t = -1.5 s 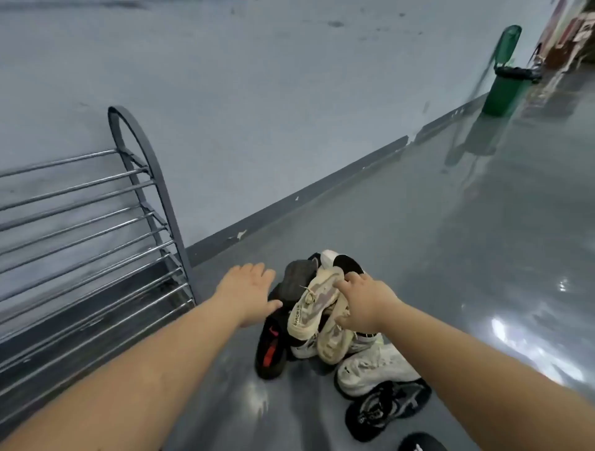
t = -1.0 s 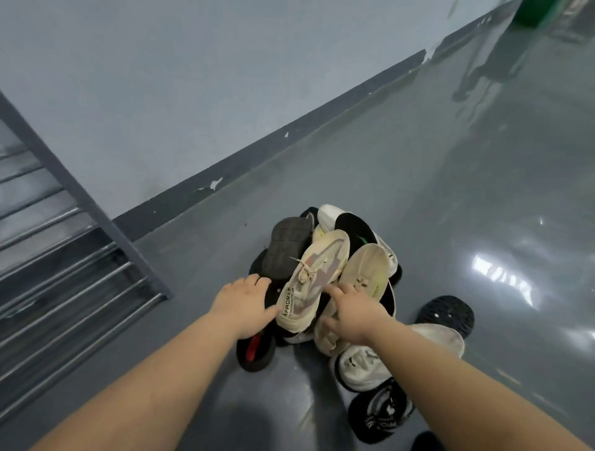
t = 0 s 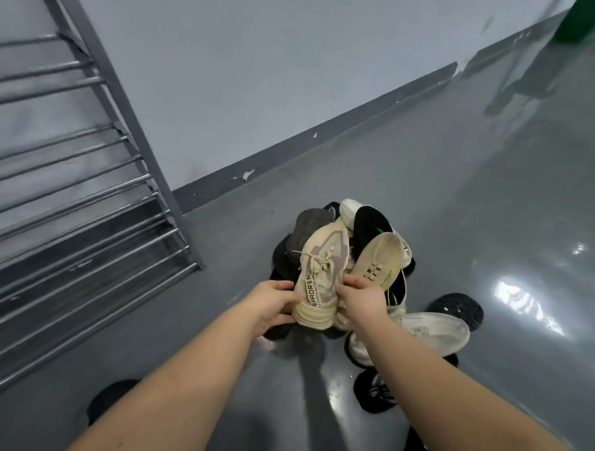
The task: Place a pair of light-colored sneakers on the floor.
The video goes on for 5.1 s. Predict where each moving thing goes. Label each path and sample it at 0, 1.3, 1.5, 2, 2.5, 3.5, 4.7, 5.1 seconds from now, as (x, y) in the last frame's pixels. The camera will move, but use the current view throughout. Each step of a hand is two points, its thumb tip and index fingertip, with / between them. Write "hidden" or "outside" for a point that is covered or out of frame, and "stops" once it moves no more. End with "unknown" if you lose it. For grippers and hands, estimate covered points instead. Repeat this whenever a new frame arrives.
beige sneaker with mauve patches: (322, 274) (173, 352) (174, 353) (174, 344) stops
beige sneaker with yellow stripe: (378, 265) (378, 265) (378, 265) (378, 265) (378, 265) (345, 301) (224, 338) (225, 337)
left hand: (305, 298)/(297, 288) (164, 390)/(168, 377) (172, 378)/(178, 372) (255, 347)/(247, 322) (353, 312)/(346, 279) (341, 292)/(335, 286) (205, 350)/(210, 342) (217, 348)/(214, 340)
right hand: (333, 289)/(332, 281) (190, 370)/(193, 359) (191, 370)/(197, 358) (287, 338)/(295, 303) (377, 291)/(403, 262) (376, 270)/(373, 273) (234, 347)/(241, 323) (233, 347)/(244, 332)

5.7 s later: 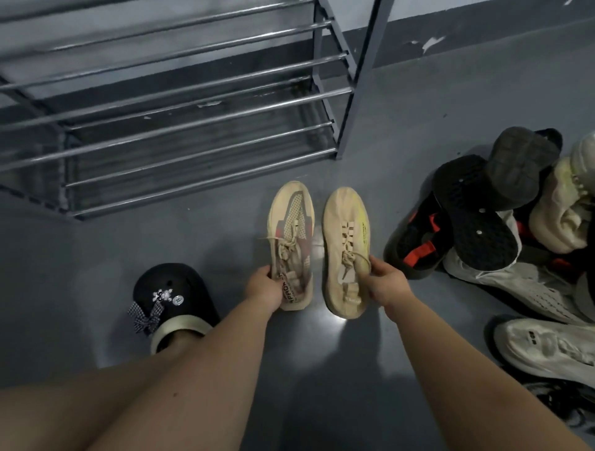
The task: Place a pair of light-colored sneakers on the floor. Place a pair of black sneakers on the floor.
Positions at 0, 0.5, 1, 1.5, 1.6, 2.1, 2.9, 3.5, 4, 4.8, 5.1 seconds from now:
beige sneaker with mauve patches: (291, 244) (250, 243) (238, 238) stops
beige sneaker with yellow stripe: (346, 251) (296, 241) (283, 228) stops
black sneaker with orange V marks: (519, 167) (519, 167) (519, 167) (519, 167) (519, 167) (518, 168) (465, 176) (474, 274) (436, 380) (450, 384) (378, 346)
left hand: (281, 278)/(281, 270) (241, 277)/(246, 265) (329, 251)/(311, 217) (462, 238)/(436, 206) (476, 241)/(451, 209) (500, 181)/(468, 173) (424, 216)/(422, 196) (436, 331)/(454, 273) (391, 403)/(401, 408) outside/(415, 389) (376, 404)/(350, 357)
right hand: (354, 273)/(361, 257) (304, 264)/(311, 244) (362, 253)/(373, 221) (489, 244)/(542, 214) (495, 241)/(548, 210) (524, 188)/(546, 189) (455, 194)/(454, 194) (458, 280)/(415, 282) (462, 447)/(402, 418) outside/(465, 415) (394, 445)/(403, 379)

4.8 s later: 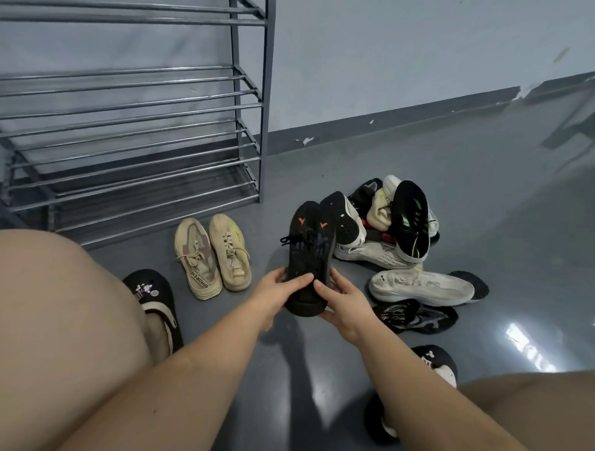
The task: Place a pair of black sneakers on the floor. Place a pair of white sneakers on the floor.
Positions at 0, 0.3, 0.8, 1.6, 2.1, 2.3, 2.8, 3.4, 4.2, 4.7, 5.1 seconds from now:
black sneaker with orange V marks: (310, 258) (285, 269) (272, 262) (270, 254) (268, 249) stops
white mesh sneaker with green heel tab: (344, 219) (344, 219) (344, 219) (344, 219) (344, 219) (344, 219) (342, 216) (311, 209) (295, 228) (291, 288) (252, 340)
left hand: (317, 273)/(300, 271) (285, 289)/(274, 285) (276, 269)/(272, 272) (277, 252)/(264, 255) (340, 243)/(329, 229) (347, 236)/(336, 222) (350, 227)/(336, 225) (311, 213)/(299, 223) (285, 214)/(291, 233) (287, 311)/(284, 303) (244, 377)/(248, 362)
right hand: (314, 284)/(316, 266) (292, 294)/(297, 276) (282, 267)/(290, 264) (284, 256)/(294, 255) (348, 236)/(365, 220) (353, 241)/(372, 233) (364, 225)/(356, 233) (330, 221)/(325, 226) (299, 238)/(299, 241) (301, 306)/(301, 299) (264, 365)/(264, 353)

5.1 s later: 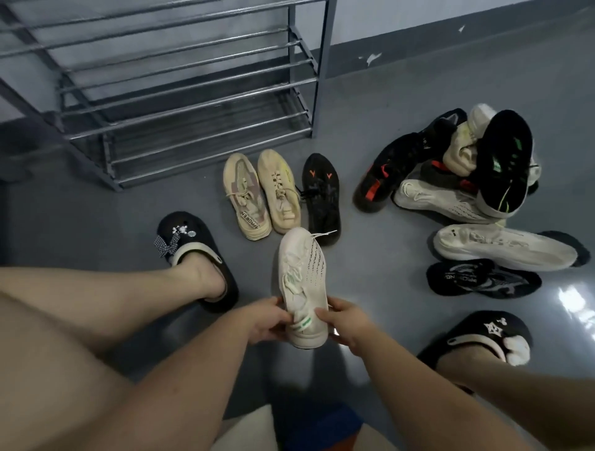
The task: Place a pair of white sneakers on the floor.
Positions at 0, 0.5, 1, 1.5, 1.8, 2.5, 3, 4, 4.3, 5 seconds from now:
white mesh sneaker with green heel tab: (303, 286) (290, 291) (292, 309) stops
white sneaker with black heel lettering: (505, 247) (505, 247) (505, 247) (505, 247) (505, 247) (504, 248) (503, 249) (384, 230) (356, 240) (402, 241)
left hand: (295, 322)/(299, 307) (281, 307)/(286, 303) (351, 276)/(338, 257) (446, 272)/(442, 242) (468, 260)/(463, 232) (464, 244)/(454, 223) (460, 240)/(452, 237) (330, 223)/(334, 229) (294, 235)/(304, 236) (361, 257)/(362, 262)
right hand: (317, 313)/(315, 300) (298, 307)/(303, 301) (361, 295)/(373, 270) (497, 276)/(517, 261) (508, 270)/(535, 264) (549, 248)/(580, 263) (559, 257)/(570, 261) (454, 207)/(455, 202) (425, 220)/(434, 216) (389, 242)/(380, 249)

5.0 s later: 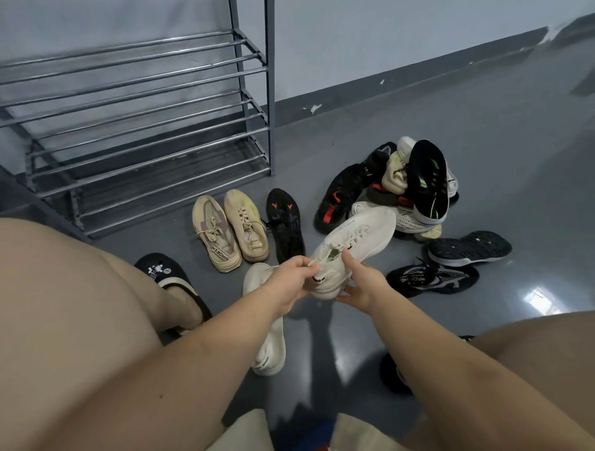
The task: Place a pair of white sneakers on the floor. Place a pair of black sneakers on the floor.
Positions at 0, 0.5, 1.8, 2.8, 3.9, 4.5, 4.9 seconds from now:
white sneaker with black heel lettering: (351, 249) (335, 247) (308, 314) (320, 310) stops
black sneaker with green stripes: (428, 181) (428, 181) (428, 181) (428, 181) (428, 180) (424, 179) (405, 188)
left hand: (317, 266)/(317, 269) (285, 256)/(283, 262) (281, 311)/(286, 311) (325, 300)/(313, 292) (423, 204)/(409, 201) (424, 200)/(407, 201) (391, 196)/(383, 201)
right hand: (340, 251)/(336, 259) (332, 263)/(343, 258) (317, 322)/(315, 317) (336, 288)/(348, 288) (453, 194)/(459, 203) (431, 204)/(439, 211) (402, 212)/(402, 212)

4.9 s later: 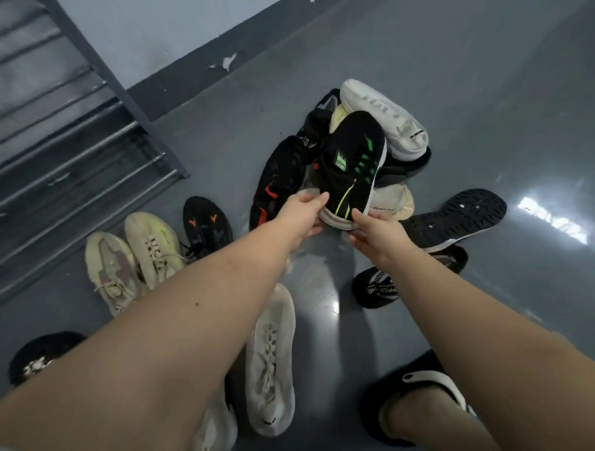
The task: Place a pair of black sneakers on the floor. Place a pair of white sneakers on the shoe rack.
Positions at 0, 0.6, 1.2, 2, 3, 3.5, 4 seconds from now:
black sneaker with green stripes: (351, 169) (288, 277) (317, 319) stops
white mesh sneaker with green heel tab: (383, 201) (383, 201) (383, 201) (383, 201) (347, 200) (347, 204) (301, 242)
left hand: (328, 195)/(322, 197) (280, 332)/(281, 320) (320, 371)/(311, 355) (290, 239)/(281, 218) (311, 211)/(301, 195) (304, 212)/(294, 193) (247, 230)/(263, 248)
right hand: (349, 212)/(349, 212) (302, 333)/(307, 329) (335, 353)/(349, 341) (326, 228)/(351, 225) (358, 199)/(362, 214) (364, 208)/(372, 222) (339, 235)/(337, 237)

